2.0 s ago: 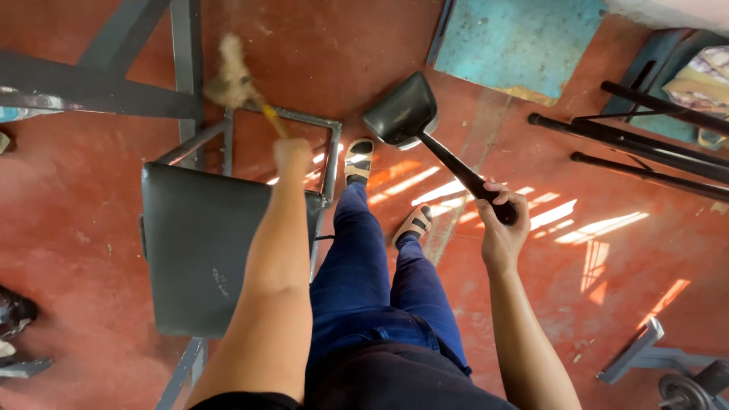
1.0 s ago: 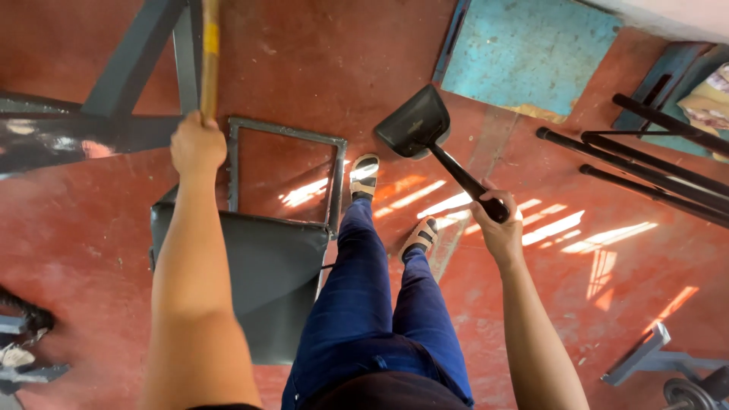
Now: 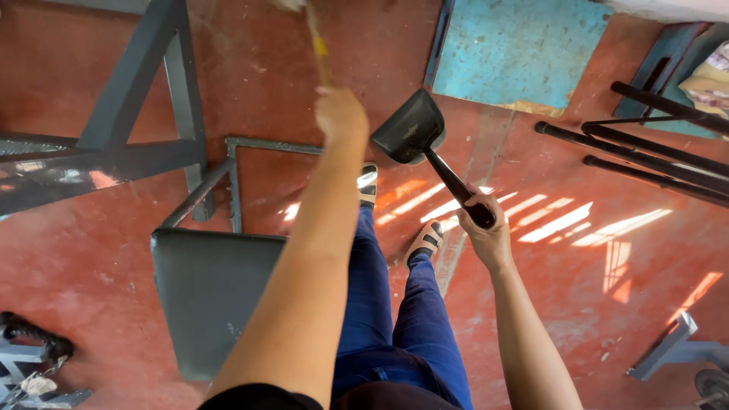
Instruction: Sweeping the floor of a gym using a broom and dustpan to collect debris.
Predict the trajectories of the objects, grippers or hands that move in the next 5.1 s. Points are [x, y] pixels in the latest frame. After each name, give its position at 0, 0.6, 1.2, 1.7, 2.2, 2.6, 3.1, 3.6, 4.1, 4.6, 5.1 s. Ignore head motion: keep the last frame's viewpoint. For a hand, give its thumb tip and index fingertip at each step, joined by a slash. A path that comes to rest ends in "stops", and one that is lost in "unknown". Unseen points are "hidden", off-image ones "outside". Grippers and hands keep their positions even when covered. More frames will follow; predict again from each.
broom with yellow wooden handle: [319, 48] [365, 93] [351, 144] [394, 196] [377, 196] [350, 201] [456, 242] [414, 183] [494, 269] [599, 260] [726, 171]
black long-handled dustpan: [411, 130] [421, 137] [453, 163] [455, 180] [485, 211] [493, 216] [502, 214] [519, 220] [568, 255] [669, 315] outside
left hand: [338, 93]/[315, 90] [312, 125]/[310, 112] [297, 200]/[289, 204] [359, 235]/[347, 234] [378, 237]/[364, 233] [333, 256]/[319, 252] [410, 282]/[403, 274] [402, 225]/[398, 219] [447, 330]/[425, 314] [497, 317]/[494, 287] [558, 219]/[566, 185]
right hand: [456, 207]/[467, 202] [472, 227]/[485, 227] [489, 250]/[501, 247] [479, 245]/[491, 237] [517, 269]/[529, 261] [519, 266]/[530, 258] [522, 267]/[534, 259] [553, 265]/[568, 259] [597, 304]/[611, 300] outside outside

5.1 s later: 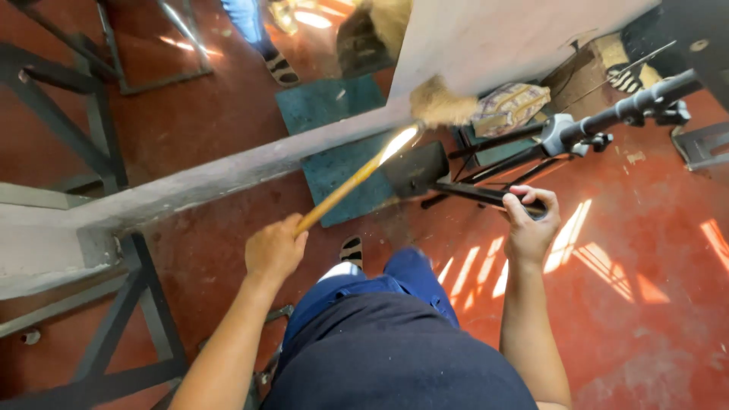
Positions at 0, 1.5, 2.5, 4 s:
broom with yellow wooden handle: [364, 171] [330, 161] [299, 187] [381, 231]
black long-handled dustpan: [418, 171] [367, 125] [389, 193] [409, 206]
left hand: [303, 238]/[299, 221] [275, 228]/[270, 216] [320, 214]/[317, 218] [372, 260]/[363, 258]
right hand: [505, 193]/[526, 201] [468, 132]/[490, 135] [461, 215]/[475, 216] [442, 234]/[450, 230]

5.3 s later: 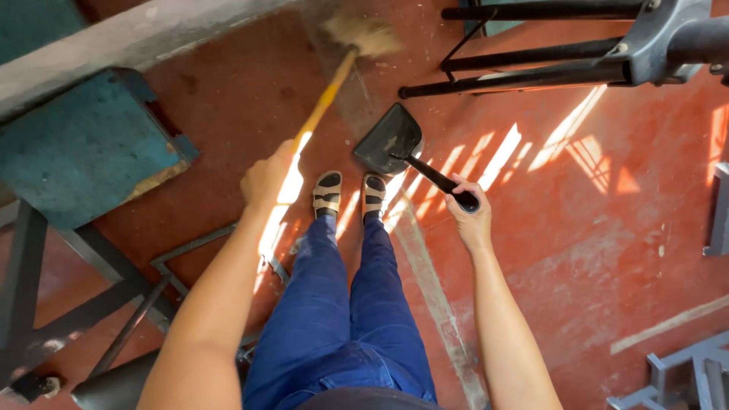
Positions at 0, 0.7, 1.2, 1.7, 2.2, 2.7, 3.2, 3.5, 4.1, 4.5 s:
broom with yellow wooden handle: [328, 96] [294, 81] [314, 92] [295, 174] [351, 191] [395, 42] [374, 98] [352, 160] [418, 233] [380, 267]
black long-handled dustpan: [390, 142] [391, 146] [399, 152] [399, 160] [417, 160] [424, 153] [435, 151] [432, 157] [447, 200] [502, 231]
left hand: [293, 163]/[297, 154] [284, 141]/[279, 133] [278, 147]/[280, 140] [248, 223]/[251, 212] [309, 240]/[301, 234] [373, 99]/[373, 89] [336, 129]/[336, 131] [300, 204]/[303, 192] [396, 271]/[387, 265] [355, 345]/[340, 338]
right hand: [445, 200]/[455, 196] [427, 210]/[436, 207] [436, 208]/[447, 204] [483, 217]/[498, 218] [469, 214]/[483, 208] [471, 220]/[482, 216] [469, 214]/[483, 210] [473, 215]/[486, 209] [490, 219]/[503, 210] [551, 250]/[566, 243]

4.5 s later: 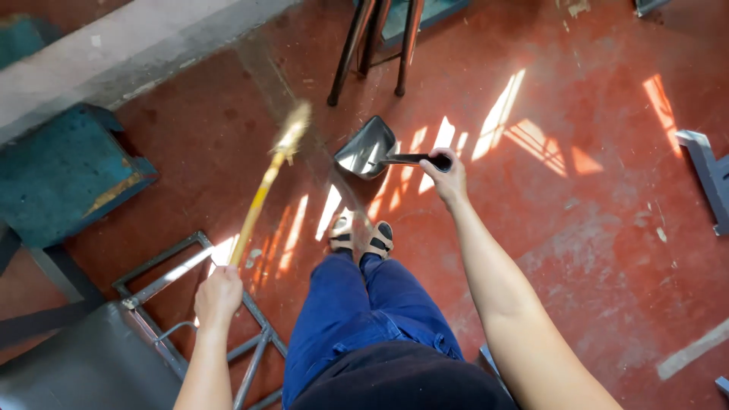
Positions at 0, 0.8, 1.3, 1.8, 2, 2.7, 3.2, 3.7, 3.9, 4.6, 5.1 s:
broom with yellow wooden handle: [261, 196] [339, 166] [378, 120] [418, 87] [402, 101] [321, 165] [444, 170] [446, 200] [421, 232] outside outside
black long-handled dustpan: [368, 150] [436, 141] [474, 125] [484, 113] [487, 114] [489, 133] [490, 137] [478, 158] [468, 186] [358, 371] outside
left hand: [234, 265]/[231, 272] [343, 202]/[335, 211] [384, 161]/[374, 167] [419, 124]/[407, 124] [395, 137]/[385, 130] [335, 203]/[326, 210] [424, 211]/[415, 213] [430, 229]/[423, 231] [406, 288]/[400, 284] outside outside
right hand: [418, 161]/[430, 153] [480, 155]/[491, 146] [510, 151]/[518, 142] [509, 152]/[516, 142] [510, 153]/[517, 143] [526, 160]/[534, 150] [521, 162]/[526, 149] [521, 168]/[528, 156] [512, 188]/[521, 176] [431, 329]/[444, 322] outside

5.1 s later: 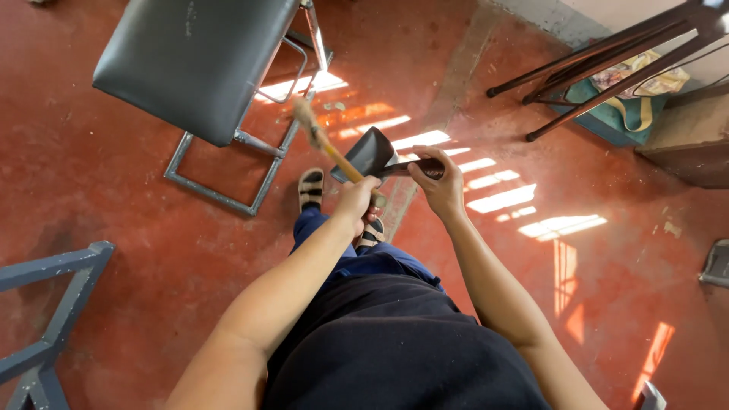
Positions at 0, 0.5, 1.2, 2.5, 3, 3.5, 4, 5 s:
broom with yellow wooden handle: [330, 151] [371, 75] [359, 32] [428, 46] [469, 68] [492, 85] [435, 66] [360, 99]
black long-handled dustpan: [368, 157] [331, 102] [337, 8] [411, 21] [456, 40] [482, 53] [430, 42] [362, 74]
black padded bench with metal frame: [194, 55] [194, 55] [202, 41] [213, 58] [296, 42] [399, 40] [411, 16] [411, 16]
left hand: [378, 180]/[372, 188] [375, 117]/[371, 138] [312, 50]/[288, 61] [326, 68]/[302, 59] [409, 81]/[387, 65] [479, 99]/[477, 94] [327, 69]/[315, 69] [295, 58]/[292, 65]
right hand: [407, 169]/[416, 156] [353, 121]/[356, 104] [370, 45]/[380, 48] [433, 59]/[441, 65] [469, 83]/[475, 90] [490, 92]/[493, 98] [437, 83]/[441, 89] [360, 107]/[360, 116]

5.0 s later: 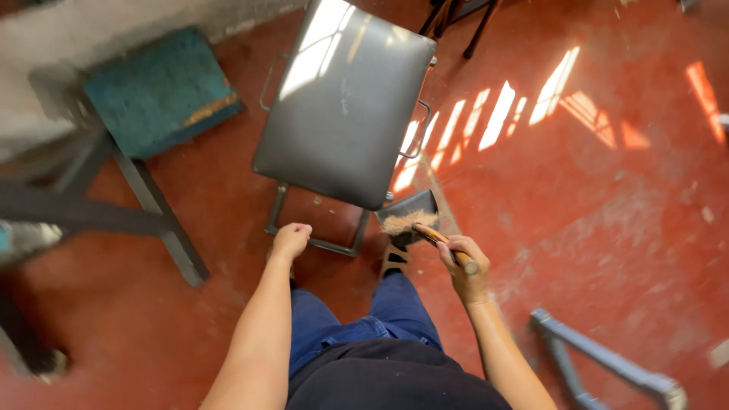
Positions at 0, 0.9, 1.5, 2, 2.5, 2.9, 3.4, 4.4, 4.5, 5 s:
broom with yellow wooden handle: [431, 235] [343, 253] [278, 188] [261, 178] [277, 181] [252, 186] [154, 129] [99, 69] [111, 77] [208, 113]
black long-handled dustpan: [408, 215] [320, 218] [271, 159] [252, 130] [268, 141] [238, 150] [124, 100] [73, 66] [87, 72] [172, 107]
black padded bench with metal frame: [344, 105] [344, 105] [343, 93] [334, 62] [302, 43] [312, 59] stops
teal wooden step box: [162, 93] [162, 93] [162, 93] [162, 93] [162, 93] [162, 93] [162, 93] [162, 93] [142, 85] [164, 94]
left hand: [308, 227]/[306, 229] [276, 184]/[271, 198] [286, 145]/[291, 172] [259, 89]/[254, 112] [211, 13]/[219, 21] [176, 98]/[191, 112] [98, 160]/[116, 174] [117, 143]/[126, 156] [121, 140]/[126, 155] [135, 142]/[134, 158]
right hand: [438, 241]/[447, 248] [360, 272]/[363, 283] [280, 220]/[278, 228] [267, 204]/[266, 215] [274, 207]/[276, 216] [255, 207]/[258, 215] [164, 146]/[172, 154] [117, 62]/[114, 61] [126, 72]/[122, 69] [222, 103]/[225, 100]

